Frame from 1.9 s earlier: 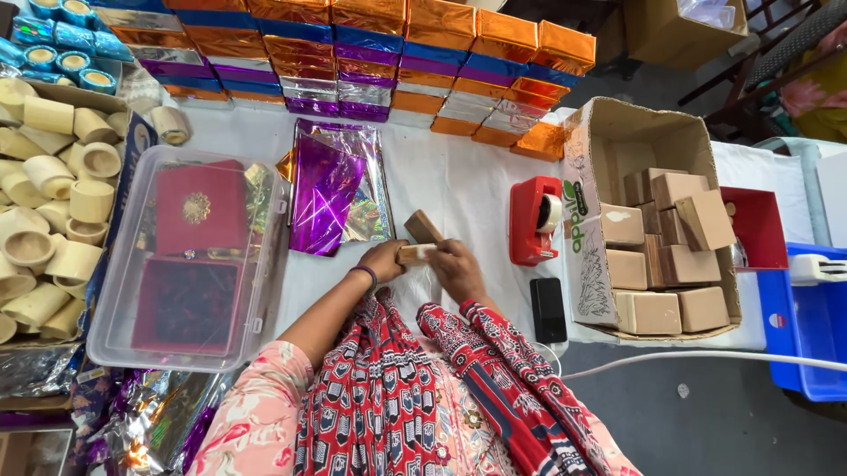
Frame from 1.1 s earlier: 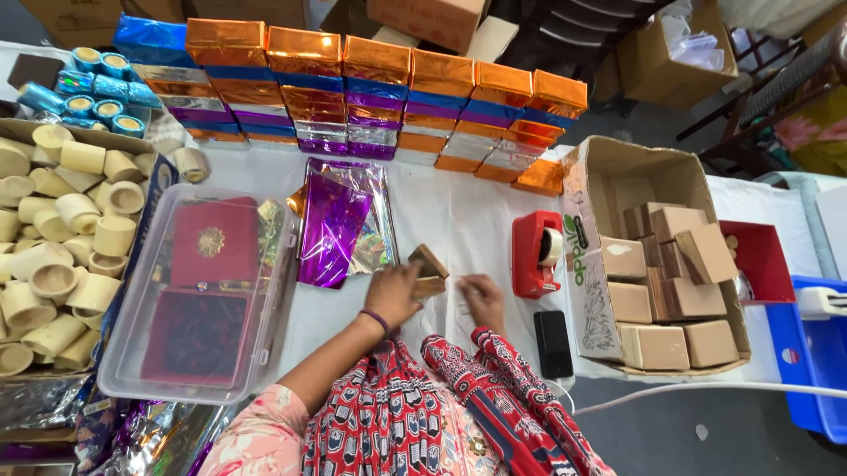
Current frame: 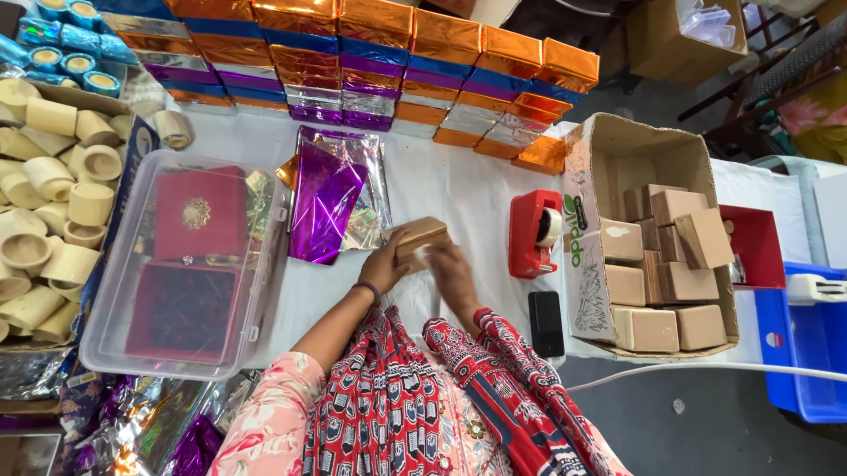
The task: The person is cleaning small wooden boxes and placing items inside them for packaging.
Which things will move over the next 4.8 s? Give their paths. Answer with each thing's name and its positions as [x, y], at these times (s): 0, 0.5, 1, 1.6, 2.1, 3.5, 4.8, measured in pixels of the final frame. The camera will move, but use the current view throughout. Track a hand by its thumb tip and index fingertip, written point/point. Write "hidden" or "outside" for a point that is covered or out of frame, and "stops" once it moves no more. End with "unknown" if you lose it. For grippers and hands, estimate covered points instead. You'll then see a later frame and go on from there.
small hinged wooden box: [421, 242] [421, 251] [421, 260] [431, 256] [431, 259] [412, 273] [413, 257]
white wiping tissue: [423, 254] [442, 248] [441, 251] [409, 258] [407, 258] hidden [429, 241]
left hand: [409, 268]/[405, 227] [408, 273]/[403, 235] [410, 275]/[405, 255] [408, 275]/[404, 255] [411, 277]/[406, 249] [343, 312]/[346, 307] [409, 274]/[407, 251]
right hand: [431, 261]/[427, 251] [447, 251]/[446, 245] [445, 255]/[445, 250] [413, 270]/[410, 269] [405, 279]/[411, 249] [426, 293]/[421, 261] [429, 249]/[442, 220]

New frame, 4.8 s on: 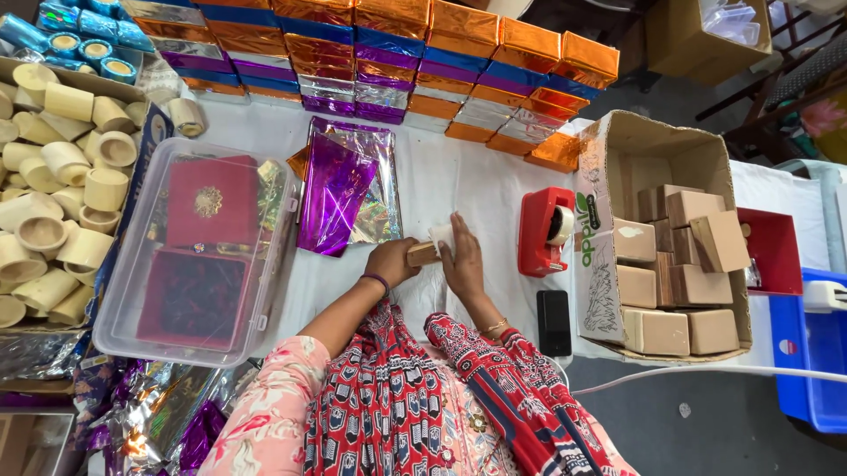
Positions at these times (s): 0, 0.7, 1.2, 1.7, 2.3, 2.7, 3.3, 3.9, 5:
white wiping tissue: [441, 237] [420, 250] [421, 249] [421, 247] [426, 236] [413, 244] [430, 237] [446, 237] [440, 231]
right hand: [441, 245]/[455, 216] [429, 255]/[428, 243] [428, 256]/[429, 243] [425, 256]/[429, 241] [428, 249]/[427, 234] [416, 257]/[414, 245] [428, 247]/[425, 238] [439, 247]/[445, 229] [440, 246]/[436, 229]

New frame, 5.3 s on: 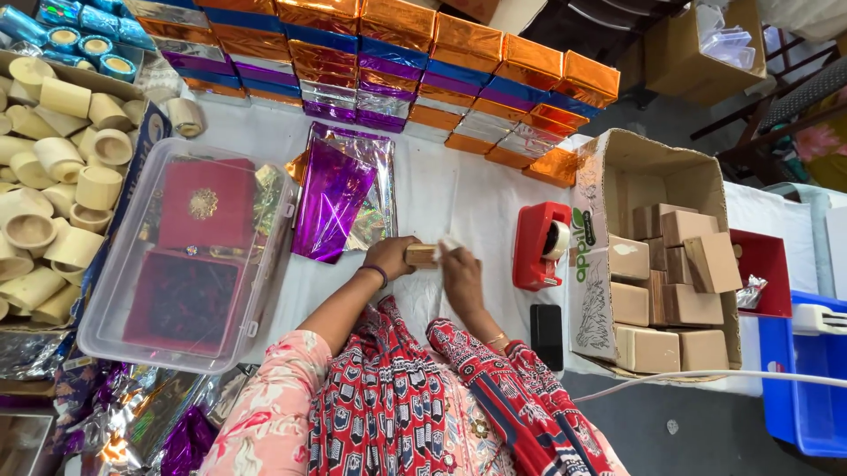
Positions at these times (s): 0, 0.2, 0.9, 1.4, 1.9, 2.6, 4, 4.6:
small hinged wooden box: [425, 255] [421, 256] [437, 258] [442, 262] [432, 248] [432, 250] [442, 247] [434, 247]
white wiping tissue: [447, 245] [436, 243] [426, 250] [455, 257] [430, 241] [452, 235] [430, 247] [457, 234]
left hand: [414, 271]/[418, 246] [415, 271]/[419, 246] [417, 272]/[418, 248] [433, 269]/[436, 251] [436, 264]/[432, 243] [436, 266]/[436, 238] stops
right hand: [440, 264]/[436, 245] [439, 255]/[435, 238] [422, 270]/[416, 251] [461, 254]/[456, 245] [433, 259]/[424, 250] [453, 244]/[452, 237] [425, 265]/[429, 238] [456, 248]/[455, 225]

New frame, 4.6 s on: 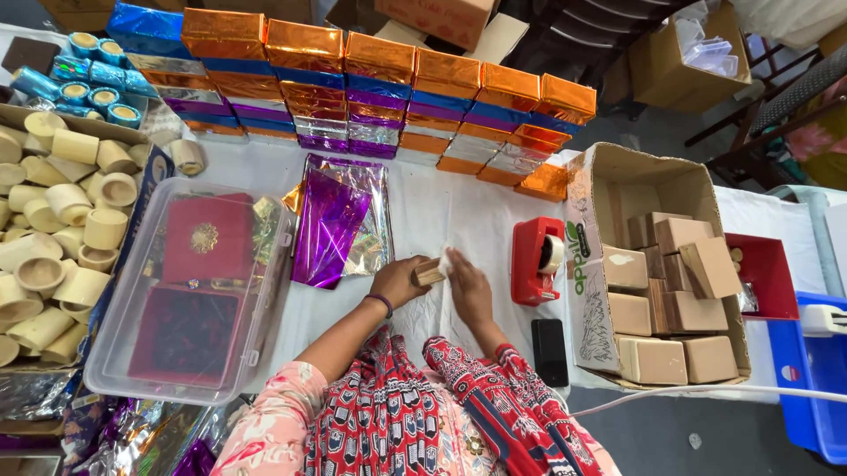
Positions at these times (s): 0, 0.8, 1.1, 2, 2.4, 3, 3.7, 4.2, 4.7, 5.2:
small hinged wooden box: [429, 272] [438, 276] [440, 277] [435, 297] [432, 316] [435, 311] [420, 312] [431, 283] stops
white wiping tissue: [447, 259] [418, 273] [420, 282] [434, 283] [441, 284] [441, 284] [484, 275] [510, 270] [505, 276] [505, 276]
left hand: [430, 290]/[428, 261] [418, 295]/[412, 276] [418, 300]/[415, 275] [425, 324]/[419, 281] [416, 341]/[411, 304] [422, 340]/[415, 296] [413, 290]/[408, 289] [444, 276]/[440, 255] outside/[616, 426] [449, 384]/[450, 290]
right hand: [450, 272]/[447, 249] [416, 294]/[418, 268] [424, 295]/[429, 267] [445, 316]/[450, 279] [443, 339]/[443, 293] [436, 338]/[440, 286] [442, 338]/[440, 286] [477, 292]/[492, 267] [476, 297]/[495, 273] [470, 289]/[475, 271]

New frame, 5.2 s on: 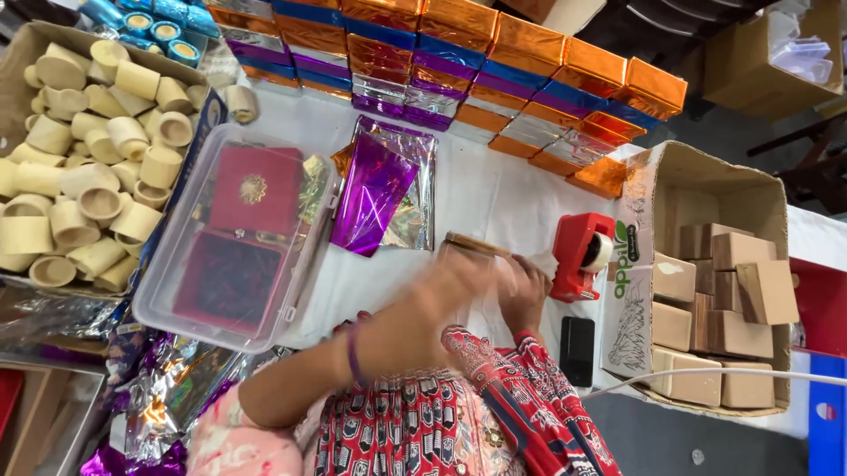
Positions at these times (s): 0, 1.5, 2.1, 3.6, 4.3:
clear plastic container lid: [237, 238] [207, 226] [219, 233] [238, 238] [238, 238]
shiny gold pouch: hidden [316, 182] [317, 184] [505, 286] [525, 286]
left hand: [492, 376]/[506, 279] [240, 254]/[230, 252] [323, 209]/[301, 178] [418, 250]/[419, 222] [404, 216]/[420, 203]
right hand: [503, 274]/[511, 256] [470, 273]/[471, 261] [476, 278]/[476, 263] [506, 299]/[531, 278] [443, 288]/[436, 272]

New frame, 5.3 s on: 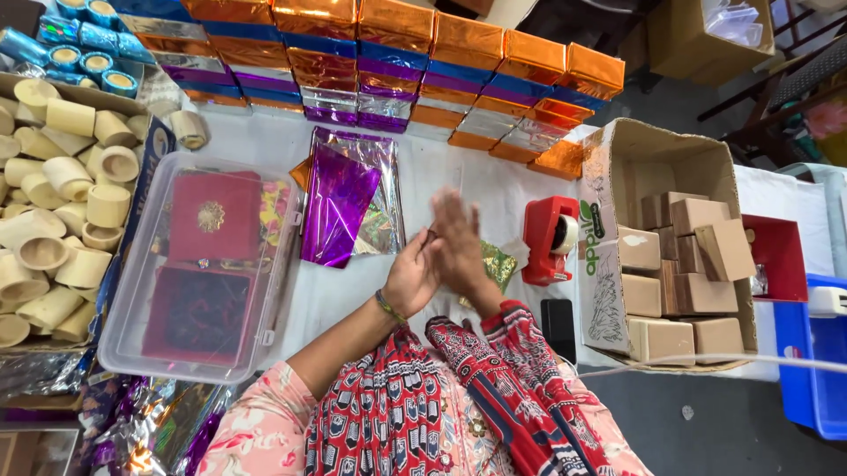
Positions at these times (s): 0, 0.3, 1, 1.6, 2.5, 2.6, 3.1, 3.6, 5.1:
shiny gold pouch: [495, 268] [495, 268] [495, 268] [495, 268] [495, 268] [495, 268] [495, 268] [495, 268] [444, 286]
thin red and dark thread band: [429, 242] [433, 248] hidden hidden [416, 250] [405, 247] [405, 267] [425, 289] hidden
left hand: [422, 232]/[451, 212] [425, 234]/[454, 213] [422, 224]/[451, 209] [444, 230]/[464, 203] [404, 220]/[443, 208] [391, 215]/[431, 205] [386, 227]/[422, 235] [410, 239]/[445, 285] [455, 274]/[449, 270]
right hand: [436, 236]/[439, 197] [435, 248]/[454, 208] [419, 227]/[448, 210] [472, 227]/[469, 183] [456, 248]/[427, 248] [443, 254]/[423, 250] [429, 292]/[420, 284] [429, 271]/[419, 261] [461, 264]/[456, 262]

